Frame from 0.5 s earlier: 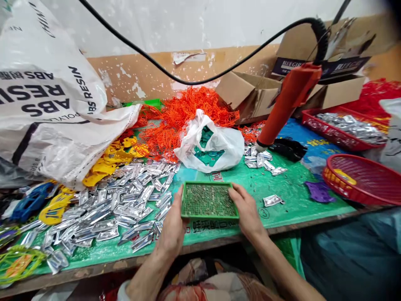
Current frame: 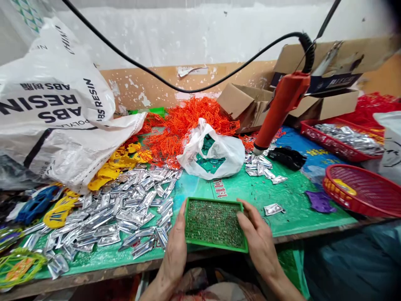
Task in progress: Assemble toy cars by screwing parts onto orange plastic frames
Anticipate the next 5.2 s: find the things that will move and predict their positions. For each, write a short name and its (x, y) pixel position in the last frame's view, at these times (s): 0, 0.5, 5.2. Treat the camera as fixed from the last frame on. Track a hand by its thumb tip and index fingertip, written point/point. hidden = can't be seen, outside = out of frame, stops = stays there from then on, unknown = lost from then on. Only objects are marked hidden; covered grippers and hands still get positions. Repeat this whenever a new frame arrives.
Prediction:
green perforated screw tray: (216, 224) (211, 208) (213, 206)
right hand: (235, 200)/(233, 191) (236, 199)/(232, 193) (241, 201)/(233, 199)

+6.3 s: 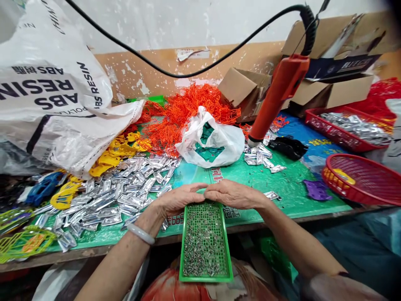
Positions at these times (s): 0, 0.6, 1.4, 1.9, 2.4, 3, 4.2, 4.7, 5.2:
green perforated screw tray: (205, 240) (209, 193) (207, 200) (213, 198) (213, 203) (215, 197) (206, 198) (204, 218) (204, 215)
left hand: (208, 198)/(214, 188) (172, 172)/(180, 171) (169, 189)/(178, 179) (175, 193)/(183, 182) (180, 189)/(190, 182) unknown
right hand: (206, 194)/(206, 205) (229, 184)/(229, 196) (234, 188)/(228, 179) (236, 190)/(229, 184) (231, 197)/(228, 186) (239, 200)/(234, 188) (232, 196)/(222, 185) (227, 202)/(222, 189) (227, 199)/(220, 188)

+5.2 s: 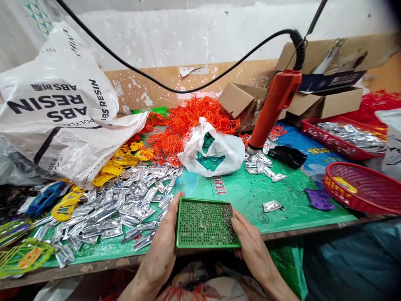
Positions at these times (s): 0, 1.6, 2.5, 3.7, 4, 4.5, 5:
green perforated screw tray: (207, 224) (216, 202) (227, 194) stops
left hand: (174, 194)/(185, 185) (197, 184)/(197, 179) (222, 212)/(214, 174) (221, 213)/(213, 177) (222, 214)/(214, 177) (225, 215)/(216, 177) (227, 212)/(223, 179)
right hand: (229, 207)/(222, 196) (238, 192)/(229, 189) (247, 189)/(246, 195) (223, 191)/(226, 176) (247, 186)/(246, 178) (237, 201)/(240, 206) (236, 200)/(238, 205)

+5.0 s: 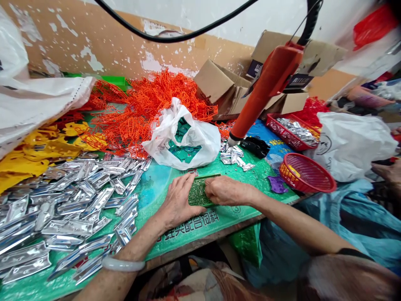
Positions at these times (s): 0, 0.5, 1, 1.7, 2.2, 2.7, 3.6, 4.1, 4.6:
right hand: (213, 197)/(214, 201) (215, 200)/(214, 202) (215, 202)/(215, 203) (244, 209)/(241, 211) (211, 197)/(210, 199) (209, 195)/(207, 199) (207, 197)/(207, 201) (222, 194)/(224, 196) (237, 204)/(247, 207)

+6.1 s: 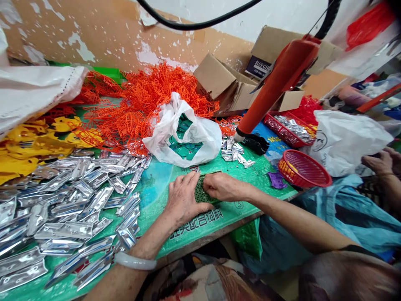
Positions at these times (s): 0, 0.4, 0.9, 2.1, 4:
green perforated screw tray: (203, 189) (204, 189) (203, 189) (206, 188) (194, 190)
left hand: (210, 206)/(202, 174) (210, 206)/(200, 174) (211, 205)/(200, 173) (197, 208)/(192, 170) (184, 198)/(184, 172)
right hand: (210, 191)/(210, 195) (210, 190)/(209, 195) (208, 190)/(209, 194) (243, 175)/(238, 175) (221, 152)/(221, 146)

